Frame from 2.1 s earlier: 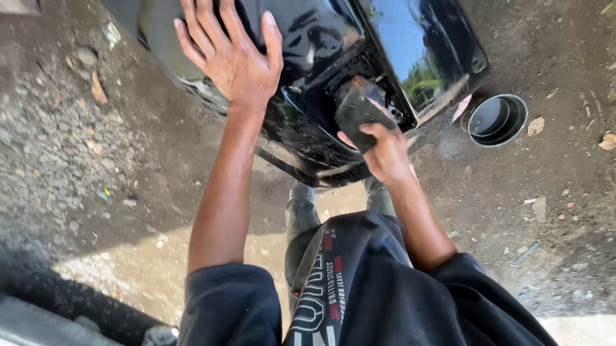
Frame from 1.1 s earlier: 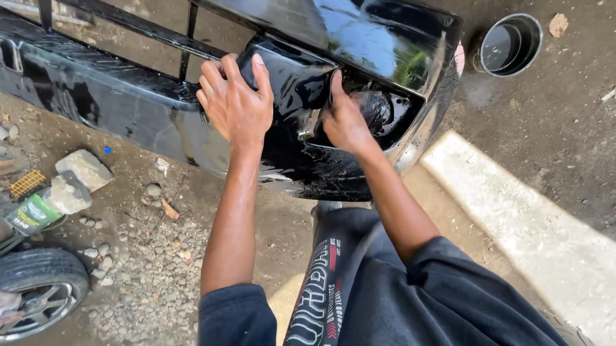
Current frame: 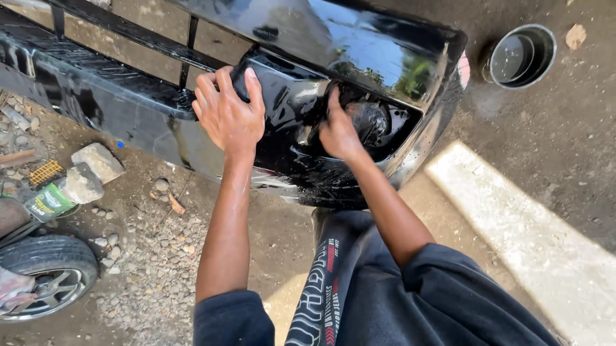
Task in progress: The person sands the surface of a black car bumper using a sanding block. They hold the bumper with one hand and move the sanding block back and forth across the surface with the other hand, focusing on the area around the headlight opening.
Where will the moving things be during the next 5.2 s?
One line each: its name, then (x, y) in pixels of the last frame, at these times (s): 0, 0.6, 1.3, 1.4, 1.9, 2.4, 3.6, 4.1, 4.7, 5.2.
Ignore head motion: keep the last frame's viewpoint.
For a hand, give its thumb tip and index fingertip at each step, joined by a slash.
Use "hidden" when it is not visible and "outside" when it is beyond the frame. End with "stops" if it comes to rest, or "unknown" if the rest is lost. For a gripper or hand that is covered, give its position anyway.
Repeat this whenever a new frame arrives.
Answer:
dark gray sandpaper sheet: (326, 106) (319, 124) (312, 130) (325, 109) (312, 134) (318, 107) (337, 94) (324, 120) (330, 99) (323, 121)
left hand: (249, 68)/(229, 69) (249, 65)/(228, 63) (247, 58)/(222, 58) (248, 60)/(226, 61) (249, 60)/(227, 60) (248, 61)/(227, 62) (247, 59)/(227, 61) stops
right hand: (327, 122)/(334, 92) (322, 129)/(332, 89) (318, 136)/(327, 93) (322, 122)/(335, 81) (318, 142)/(323, 99) (310, 121)/(330, 87) (325, 93)/(330, 87) (321, 104)/(316, 104) (330, 89)/(321, 100) (322, 104)/(317, 103)

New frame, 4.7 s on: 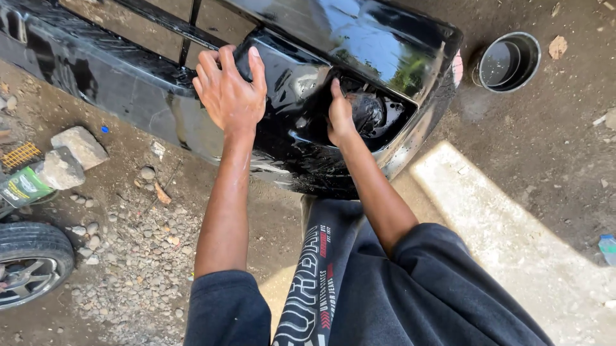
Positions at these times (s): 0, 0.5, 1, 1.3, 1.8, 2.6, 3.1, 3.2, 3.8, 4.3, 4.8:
dark gray sandpaper sheet: (333, 96) (326, 117) (333, 104) (328, 105) (320, 111) (313, 94) (309, 117) (331, 103) (326, 121) (326, 107) (324, 117)
right hand: (334, 86)/(323, 98) (326, 100)/(320, 100) (333, 91)/(324, 94) (323, 99)/(320, 96) (318, 92)/(331, 72) (301, 115)/(327, 84) (305, 113)/(327, 91) (325, 89)/(328, 84) (328, 97)/(309, 98) (338, 79)/(306, 85) (333, 85)/(313, 89)

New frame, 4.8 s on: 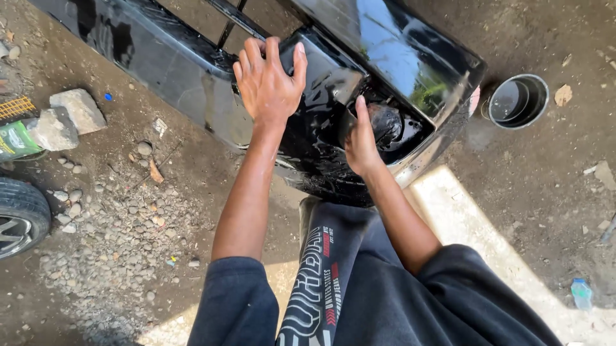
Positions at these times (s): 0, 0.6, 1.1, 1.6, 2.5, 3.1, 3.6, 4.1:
dark gray sandpaper sheet: (348, 123) (352, 112) (327, 130) (338, 148) (348, 125) (329, 128) (355, 105) (343, 117)
right hand: (366, 94)/(341, 93) (370, 88)/(340, 100) (309, 137)/(347, 115) (331, 160)/(348, 122) (339, 105)/(336, 109) (346, 103)/(344, 97) (365, 81)/(355, 75) (367, 92)/(339, 98)

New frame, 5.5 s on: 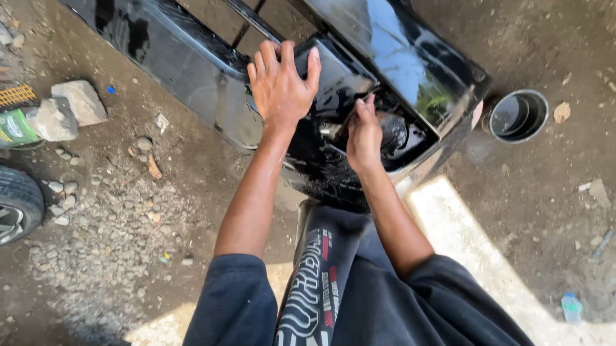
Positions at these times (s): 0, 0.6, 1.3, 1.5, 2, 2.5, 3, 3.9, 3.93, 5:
dark gray sandpaper sheet: (347, 125) (355, 120) (353, 116) (342, 123) (354, 98) (357, 105) (342, 122) (356, 127) (355, 129) (373, 156)
right hand: (367, 97)/(370, 87) (374, 93)/(344, 96) (362, 100)/(346, 98) (354, 107)/(352, 97) (336, 95)/(372, 87) (320, 109)/(375, 89) (328, 109)/(363, 103) (355, 104)/(349, 100) (350, 107)/(345, 103) (363, 174)/(371, 145)

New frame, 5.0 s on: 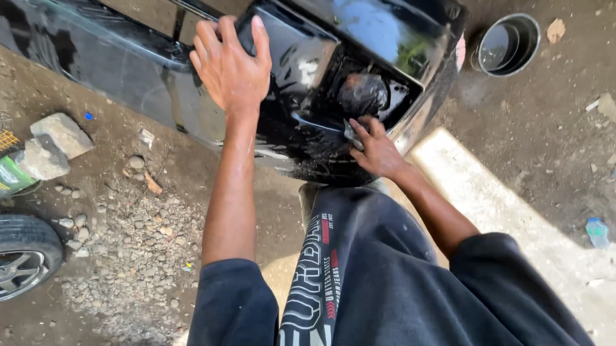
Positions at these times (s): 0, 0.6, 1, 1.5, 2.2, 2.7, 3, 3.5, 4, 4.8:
dark gray sandpaper sheet: (354, 133) (326, 108) (329, 121) (340, 140) (299, 136) (308, 133) (392, 145) (405, 174) (466, 163) (511, 129)
small black water bucket: (508, 45) (508, 45) (508, 45) (508, 45) (508, 45) (508, 45) (508, 45) (508, 45) (508, 45) (544, 76)
left hand: (259, 25)/(234, 27) (257, 21)/(232, 25) (260, 26)/(237, 28) (260, 23)/(235, 26) (250, 23)/(220, 21) (256, 18)/(224, 21) (291, 77)/(266, 43) (310, 122)/(299, 93) (296, 127)/(258, 125) (332, 125)/(330, 141)
right hand: (347, 153)/(350, 121) (312, 120)/(326, 101) (317, 154)/(331, 107) (342, 152)/(336, 116) (302, 148)/(310, 117) (310, 143)/(320, 114) (382, 146)/(397, 123) (410, 173)/(410, 160) (460, 169)/(468, 168) (516, 116)/(514, 115)

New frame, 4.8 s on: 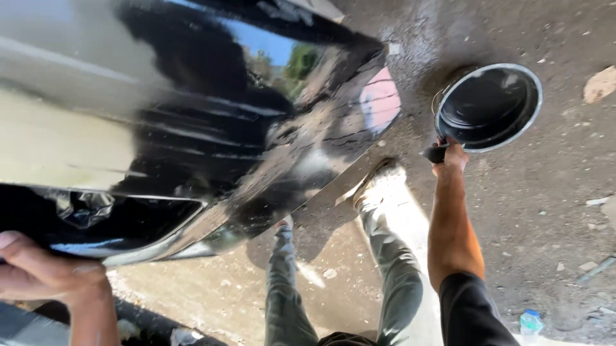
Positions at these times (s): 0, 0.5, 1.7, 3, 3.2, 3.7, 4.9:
dark gray sandpaper sheet: (437, 153) (406, 154) hidden (491, 108) (334, 232) hidden (434, 140)
small black water bucket: (488, 108) (451, 107) (457, 72) stops
left hand: (9, 237)/(34, 243) (28, 206)/outside outside (45, 260)/(15, 253) outside unknown
right hand: (448, 139)/(448, 136) (430, 134)/(422, 133) unknown

